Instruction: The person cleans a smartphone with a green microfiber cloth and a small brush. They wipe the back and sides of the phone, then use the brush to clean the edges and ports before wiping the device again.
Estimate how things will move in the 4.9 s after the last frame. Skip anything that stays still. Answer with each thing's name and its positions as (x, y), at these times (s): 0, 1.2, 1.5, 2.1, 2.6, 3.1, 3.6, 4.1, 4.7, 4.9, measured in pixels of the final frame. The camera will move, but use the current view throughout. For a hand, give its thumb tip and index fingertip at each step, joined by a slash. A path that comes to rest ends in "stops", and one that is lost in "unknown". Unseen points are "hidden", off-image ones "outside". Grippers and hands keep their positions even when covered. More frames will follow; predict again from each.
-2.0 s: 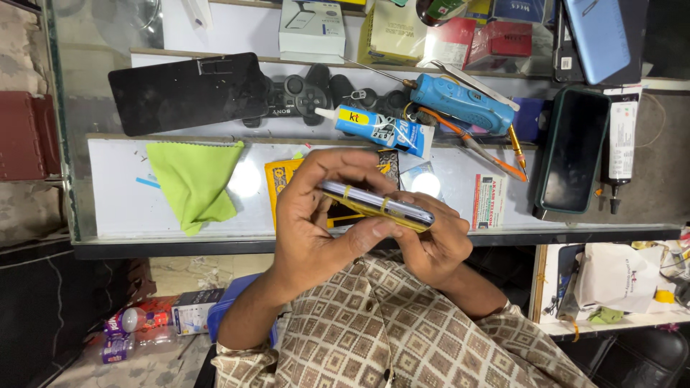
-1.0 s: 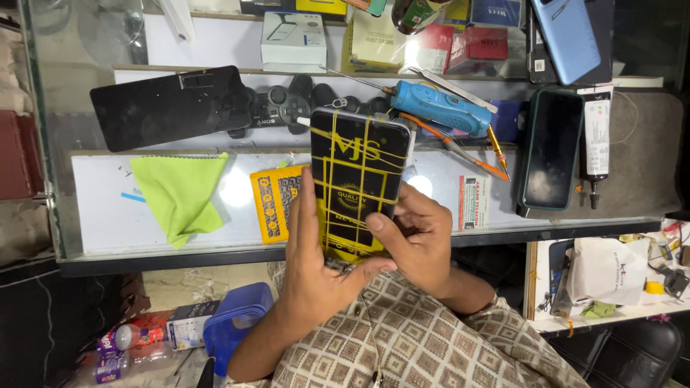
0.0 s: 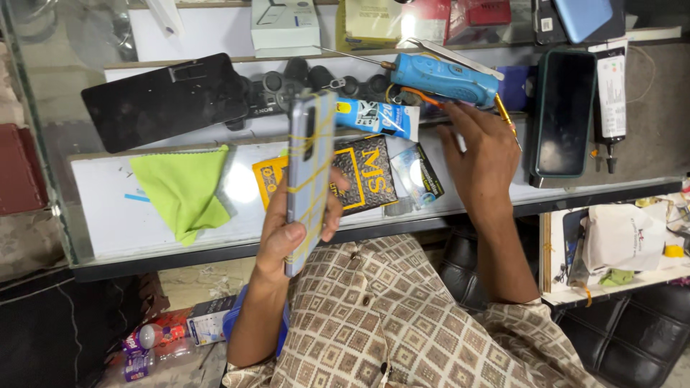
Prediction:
light blue smartphone wrapped in yellow rubber bands: (309, 181) (339, 210) (338, 210) (325, 207) (329, 203) (344, 209) (350, 195) (355, 223) (361, 226) (362, 228)
orange toothbrush: (447, 110) (442, 160) (448, 139) (461, 119) (478, 105) (433, 158) (450, 174) (456, 188) (451, 196) (449, 198)
left hand: (296, 229)/(325, 160) (334, 244)/(295, 181) (333, 247)/(296, 183) (323, 243)/(289, 180) (324, 240)/(295, 176) (331, 243)/(319, 179) (323, 197)/(314, 182) (320, 211)/(309, 223) (343, 236)/(323, 223) (344, 238)/(326, 227)
right hand: (442, 132)/(449, 105) (450, 159)/(448, 148) (406, 186)/(406, 180) (423, 160)/(397, 154) (431, 155)/(410, 154) (406, 203)/(391, 138) (394, 209)/(396, 172) (401, 240)/(409, 197) (399, 245)/(441, 217) (394, 250)/(445, 221)

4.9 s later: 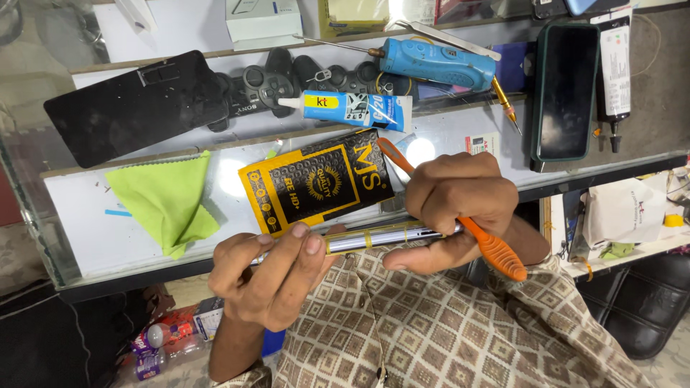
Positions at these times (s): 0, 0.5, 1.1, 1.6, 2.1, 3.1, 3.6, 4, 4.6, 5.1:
light blue smartphone wrapped in yellow rubber bands: (358, 238) (349, 243) (356, 241) (241, 212) (321, 182) (391, 264) (394, 264) (389, 261) (380, 253) (382, 255)
orange toothbrush: (451, 208) (444, 209) (457, 203) (459, 133) (449, 110) stops
left hand: (340, 246)/(318, 241) (336, 243)/(314, 245) (341, 244)/(303, 238) (266, 235)/(162, 225) (337, 214)/(251, 188) (356, 248)/(348, 203) (361, 246)/(347, 207) (348, 240)/(338, 206) (329, 239)/(318, 201) (328, 242)/(331, 215)
right hand: (393, 262)/(447, 229) (388, 257)/(444, 232) (408, 275)/(462, 219) (418, 131)/(437, 124) (400, 199)/(402, 129) (399, 251)/(358, 148) (399, 245)/(351, 156) (393, 247)/(349, 157) (385, 249)/(363, 148) (390, 262)/(390, 146)

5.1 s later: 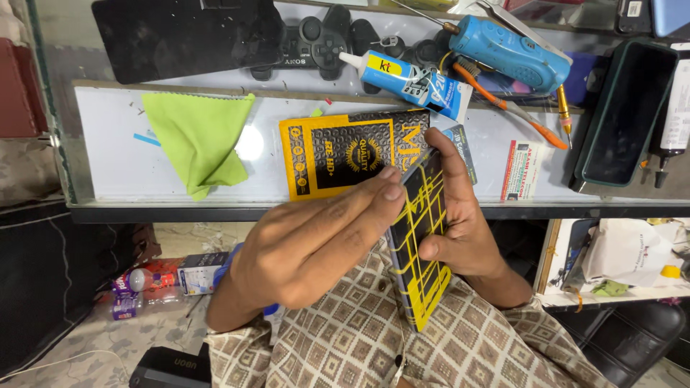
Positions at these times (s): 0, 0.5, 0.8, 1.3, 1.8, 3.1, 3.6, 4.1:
light blue smartphone wrapped in yellow rubber bands: (418, 239) (422, 237) (413, 239) (420, 240) (424, 235) (494, 197) (443, 174) (425, 180)
small black SIM tray: (219, 3) (219, 3) (219, 3) (219, 3) (219, 3) hidden hidden (382, 159)
left hand: (370, 214)/(388, 184) (376, 207)/(394, 182) (371, 215)/(384, 184) (386, 215)/(406, 185) (398, 204)/(416, 175) (199, 18)/(195, 9) (289, 112)/(287, 105) (376, 172)/(381, 150)
right hand: (422, 249)/(435, 135) (422, 246)/(441, 134) (410, 247)/(434, 138) (416, 220)/(419, 171) (424, 202)/(421, 179) (536, 155)/(521, 150) (443, 140)/(454, 121) (420, 149)/(433, 121)

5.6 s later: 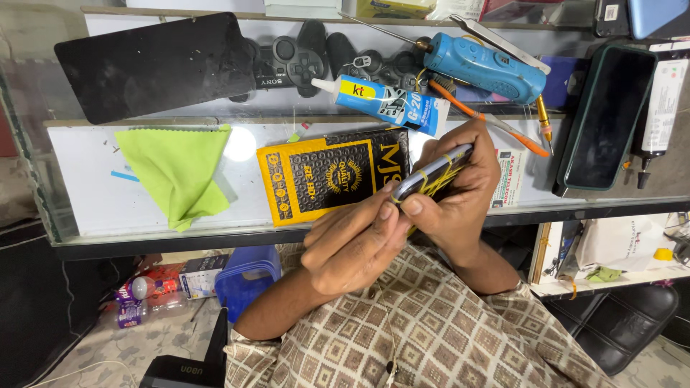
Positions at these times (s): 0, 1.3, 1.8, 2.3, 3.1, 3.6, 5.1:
light blue smartphone wrapped in yellow rubber bands: (429, 185) (389, 213) (414, 209) (356, 199) (352, 177) (343, 178) (346, 183)
left hand: (407, 217)/(389, 200) (387, 214)/(357, 179) (405, 225)/(371, 154) (310, 191)/(302, 178) (337, 230)/(300, 143) (330, 219)/(302, 143) (336, 222)/(303, 151)
right hand: (412, 199)/(440, 159) (411, 187)/(382, 142) (417, 180)/(366, 147) (435, 172)/(355, 189) (406, 178)/(407, 151) (398, 176)/(413, 155) (475, 178)/(478, 174)

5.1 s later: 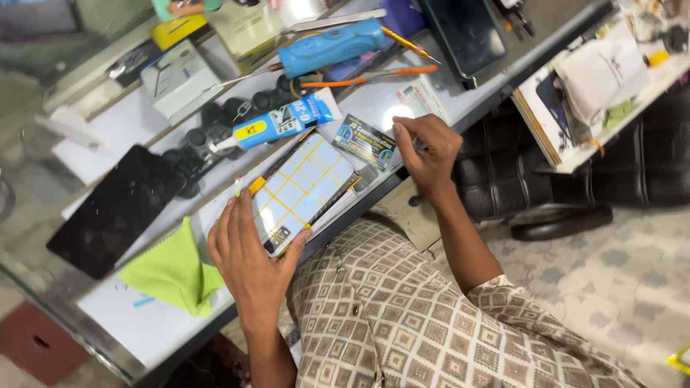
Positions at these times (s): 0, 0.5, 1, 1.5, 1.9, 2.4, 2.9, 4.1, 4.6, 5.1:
light blue smartphone wrapped in yellow rubber bands: (299, 194) (307, 187) (308, 179) (308, 179) (308, 179) (308, 179) (308, 179) (313, 185) stops
green microfiber cloth: (175, 272) (175, 272) (175, 272) (318, 208) (304, 193) (266, 202) (280, 246) (295, 202) (289, 204) (315, 183)
left hand: (308, 229)/(243, 192) (320, 226)/(253, 185) (287, 257)/(196, 232) (284, 236)/(269, 212) (269, 236)/(242, 215) (262, 245)/(253, 232) (263, 243)/(258, 232) (297, 251)/(215, 213) stops
right hand: (397, 123)/(397, 119) (389, 121)/(390, 110) (354, 110)/(352, 88) (301, 218)/(293, 194) (305, 176)/(299, 177) (289, 233)/(281, 204) (286, 241)/(279, 219) (294, 233)/(263, 229) (291, 233)/(261, 231) (313, 202)/(290, 206)

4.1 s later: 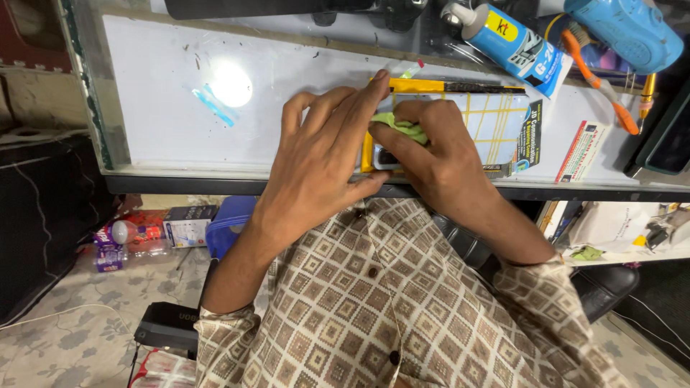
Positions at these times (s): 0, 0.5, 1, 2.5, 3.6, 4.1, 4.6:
light blue smartphone wrapped in yellow rubber bands: (451, 133) (449, 131) (448, 132) (433, 138) stops
green microfiber cloth: (399, 128) (391, 123) (459, 130) (467, 85) (443, 91) (442, 83) (455, 86)
left hand: (384, 181)/(378, 77) (384, 184)/(377, 80) (391, 183)/(383, 76) (396, 170)/(393, 101) (394, 172)/(390, 109) (396, 173)/(382, 120) (397, 171)/(373, 107)
right hand: (395, 162)/(380, 135) (394, 160)/(379, 136) (451, 152)/(435, 137) (434, 112)/(428, 69) (410, 109)/(420, 92) (403, 101)/(416, 80) (404, 111)/(406, 94)

